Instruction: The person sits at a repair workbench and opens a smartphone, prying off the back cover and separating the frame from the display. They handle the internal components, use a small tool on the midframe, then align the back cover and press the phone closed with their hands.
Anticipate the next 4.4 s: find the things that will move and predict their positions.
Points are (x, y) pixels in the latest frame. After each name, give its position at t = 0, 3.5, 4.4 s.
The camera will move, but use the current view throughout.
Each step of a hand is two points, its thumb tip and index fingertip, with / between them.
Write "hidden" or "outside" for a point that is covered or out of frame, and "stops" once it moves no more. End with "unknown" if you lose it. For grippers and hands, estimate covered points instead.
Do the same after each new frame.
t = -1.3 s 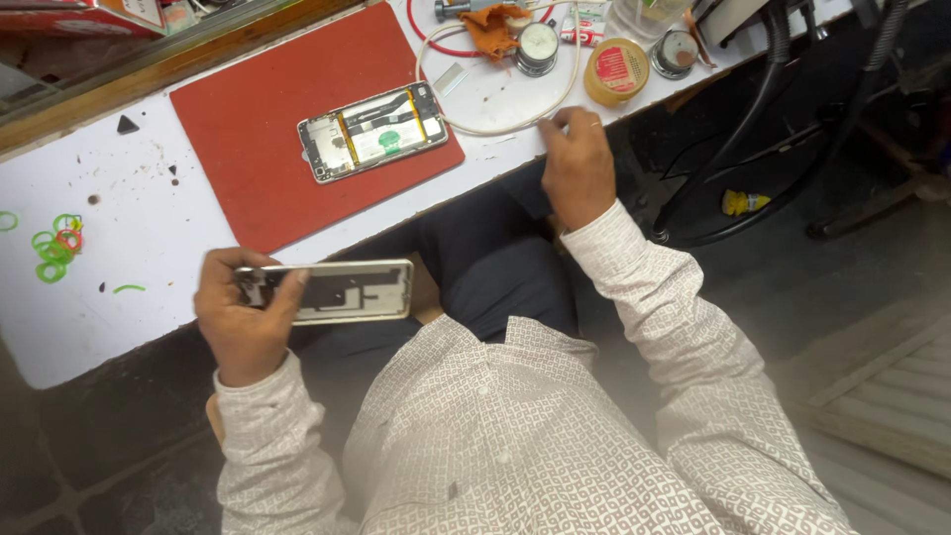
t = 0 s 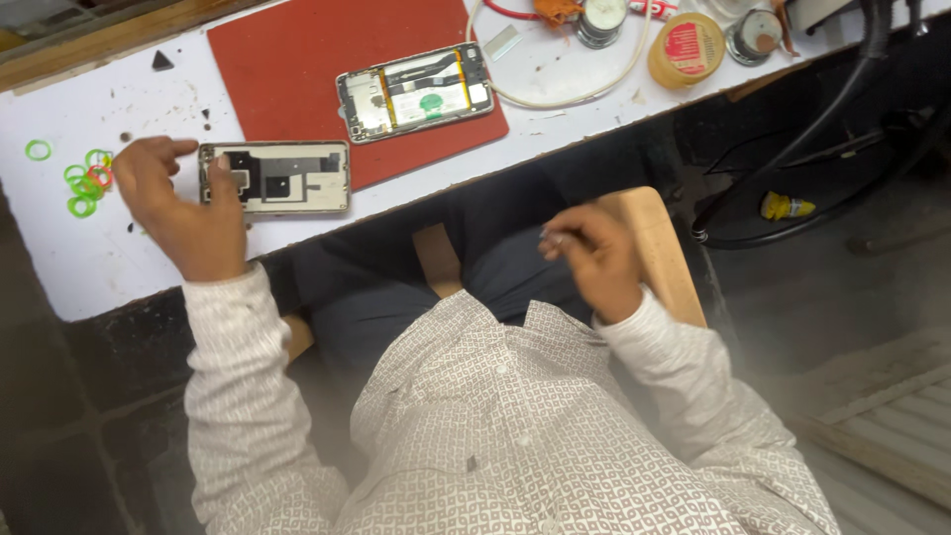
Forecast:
left hand: (232, 176)/(208, 160) (609, 175)/(609, 146) (577, 79)/(568, 67)

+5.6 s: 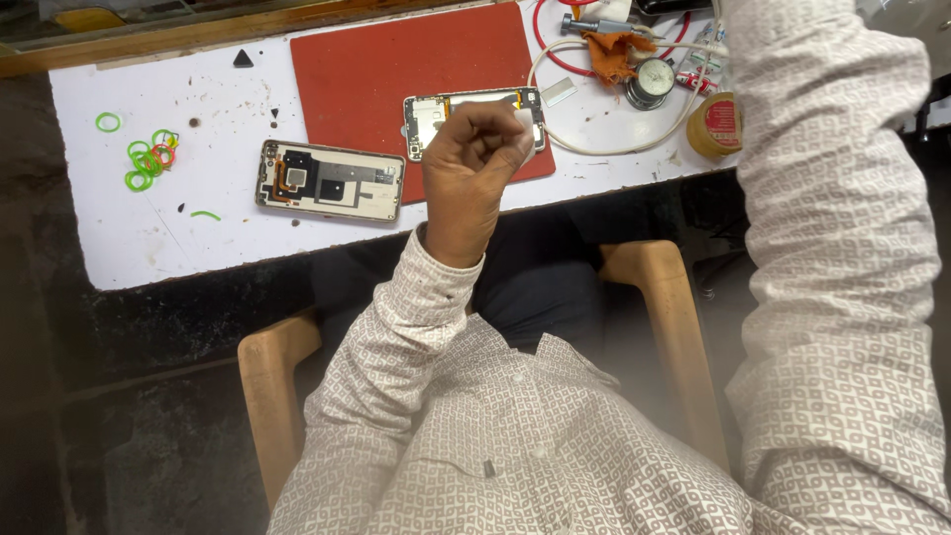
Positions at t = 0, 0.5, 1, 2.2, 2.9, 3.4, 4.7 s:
yellow-handled scissors: hidden hidden (736, 14) (630, 233) (599, 239) (544, 246) (314, 220)
small piece of white tape: (523, 122) (514, 134) (488, 137) (512, 203) (472, 230) (280, 232) (328, 250)
left hand: (527, 138)/(515, 127) (506, 149)/(502, 128) (494, 154)/(483, 137) (513, 219)/(528, 190) (472, 240)/(469, 180) (275, 294)/(279, 240) (287, 279)/(333, 247)

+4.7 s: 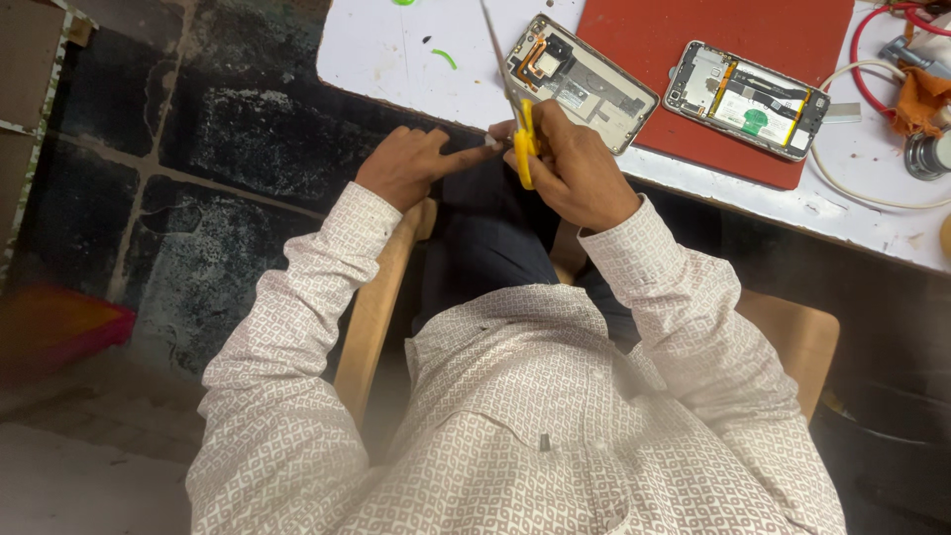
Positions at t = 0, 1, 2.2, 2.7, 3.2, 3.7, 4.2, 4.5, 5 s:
yellow-handled scissors: (519, 107) (521, 104) (619, 124) (647, 112) (633, 132) (600, 204) (576, 211) (576, 208) (682, 188)
small piece of white tape: (498, 144) hidden (536, 204) (578, 164) (587, 185) (540, 116) (556, 124) (561, 125) (720, 87)
left hand: (432, 153)/(497, 144) (449, 192)/(468, 147) (528, 229)/(526, 186) (529, 207)/(544, 177) (565, 194)/(567, 175) (524, 129)/(531, 121) (535, 132)/(541, 130) (540, 131)/(546, 129) (631, 107)/(617, 101)
right hand: (513, 145)/(530, 134) (524, 142)/(534, 127) (550, 199)/(572, 168) (596, 176)/(607, 160) (609, 187)/(616, 182) (593, 245)/(588, 225) (575, 260)/(573, 246) (577, 257)/(575, 246) (656, 237)/(659, 226)

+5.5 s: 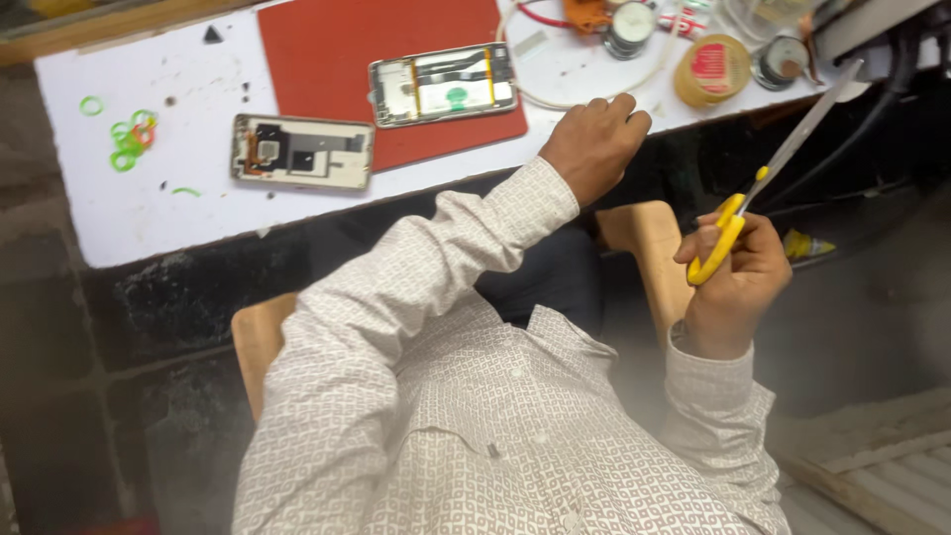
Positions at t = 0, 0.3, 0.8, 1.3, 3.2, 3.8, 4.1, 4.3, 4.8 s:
yellow-handled scissors: (758, 186) (769, 184) (680, 167) (449, 140) (163, 92) (129, 101) stops
small piece of white tape: (851, 91) (853, 96) (703, 78) (489, 40) (421, 163) (374, 144) (378, 143) (376, 144) (397, 115)
small piece of white tape: (442, 158) (527, 152) (635, 144) stops
left hand: (619, 136)/(628, 129) (611, 152)/(620, 146) (615, 166)/(618, 115) (501, 120)/(508, 105) (280, 105)/(236, 81) (326, 128)/(293, 117) (322, 131)/(285, 105) (318, 132)/(285, 113) (312, 118)/(283, 110)
right hand: (707, 218)/(704, 222) (710, 222)/(708, 223) (645, 210)/(655, 205) (571, 156)/(569, 140) (426, 163)/(421, 151) (376, 144)/(372, 126) (378, 150)/(373, 133) (376, 151)/(371, 134) (394, 116)/(388, 104)

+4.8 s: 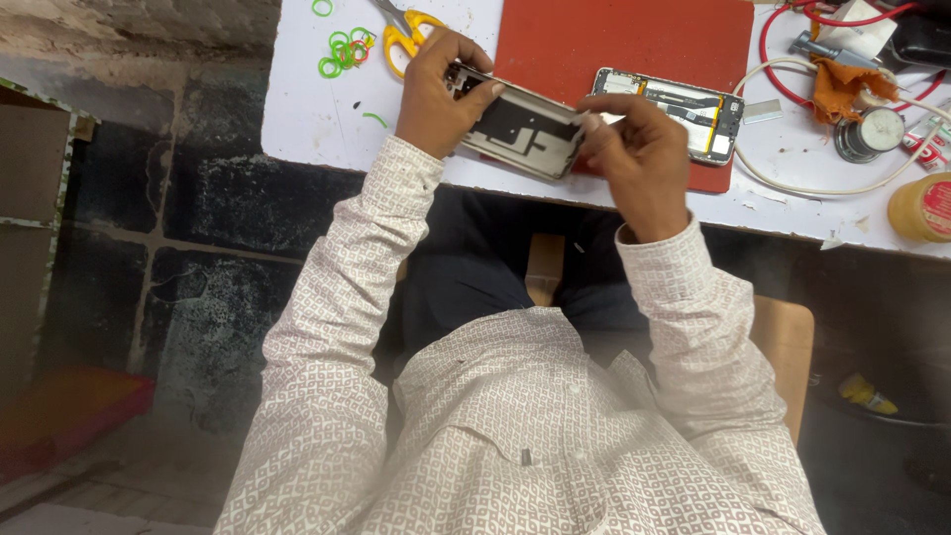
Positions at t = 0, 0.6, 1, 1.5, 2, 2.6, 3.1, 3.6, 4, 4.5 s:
phone back cover: (513, 122) (514, 181) (505, 244) (511, 251) (512, 251) (523, 235) (552, 196) (563, 202) (557, 235) (475, 293)
small piece of white tape: (590, 120) (598, 143) (528, 185) (526, 189) (524, 189) (525, 183) (566, 173) (562, 176) hidden hidden
left hand: (499, 90)/(480, 72) (508, 127)/(488, 101) (514, 192)/(500, 144) (521, 202)/(506, 146) (520, 206)/(503, 153) (525, 193)/(500, 145) (551, 179)/(524, 147) (558, 179)/(531, 142) (558, 199)/(536, 161) (451, 269)/(442, 247)
right hand: (588, 120)/(586, 106) (608, 131)/(607, 127) (537, 179)/(548, 173) (527, 205)/(536, 185) (521, 219)/(533, 191) (540, 224)/(541, 185) (625, 186)/(613, 154) (596, 211)/(572, 172) (580, 231)/(576, 218) (520, 253)/(512, 243)

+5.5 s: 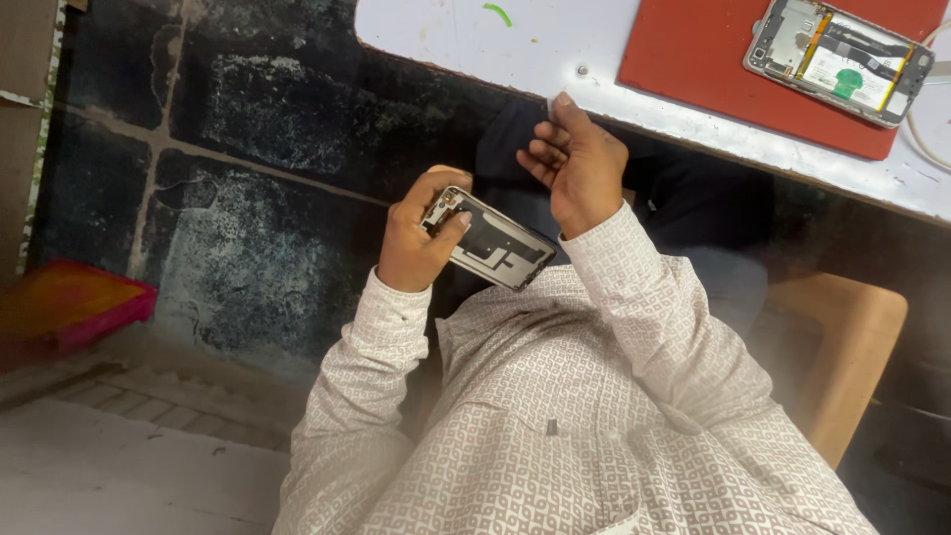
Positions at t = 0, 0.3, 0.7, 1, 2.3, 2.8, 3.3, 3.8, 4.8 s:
phone back cover: (487, 239) (493, 246) (499, 243) (526, 231) (560, 222) (568, 216) (576, 213) (634, 197) outside
small piece of white tape: (559, 98) (554, 104) (541, 111) (530, 196) (566, 203) (571, 202) (576, 203) hidden hidden
left hand: (466, 217)/(465, 184) (472, 209)/(470, 190) (473, 208)/(469, 190) (493, 205)/(483, 184) (550, 207)/(529, 189) (552, 207)/(532, 192) (558, 201)/(543, 185) (601, 144)/(591, 127) (703, 102)/outside
right hand: (564, 101)/(551, 115) (561, 106)/(552, 116) (547, 118)/(549, 137) (541, 196)/(541, 202) (567, 208)/(578, 208) (569, 204)/(592, 191) (581, 199)/(573, 189) (743, 190)/(672, 189) outside/(905, 213)

